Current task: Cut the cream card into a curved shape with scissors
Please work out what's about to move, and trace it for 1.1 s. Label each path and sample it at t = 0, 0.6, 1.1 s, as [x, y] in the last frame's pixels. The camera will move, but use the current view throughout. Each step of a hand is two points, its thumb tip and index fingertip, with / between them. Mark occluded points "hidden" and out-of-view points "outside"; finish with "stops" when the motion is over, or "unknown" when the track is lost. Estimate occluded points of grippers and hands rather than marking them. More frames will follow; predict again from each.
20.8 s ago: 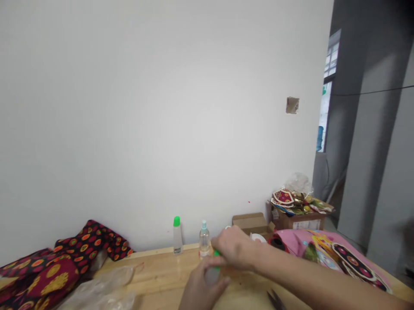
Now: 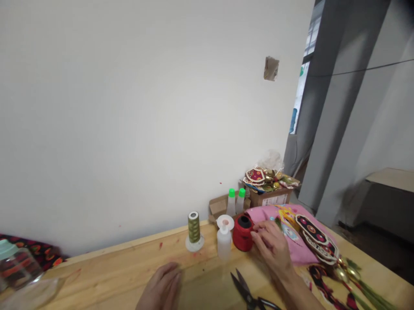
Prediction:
black scissors: [250, 298] outside outside
left hand: [178, 280]/[183, 274] outside/[236, 304] outside/[191, 291]
right hand: [253, 233]/[253, 238] outside/[251, 295] outside

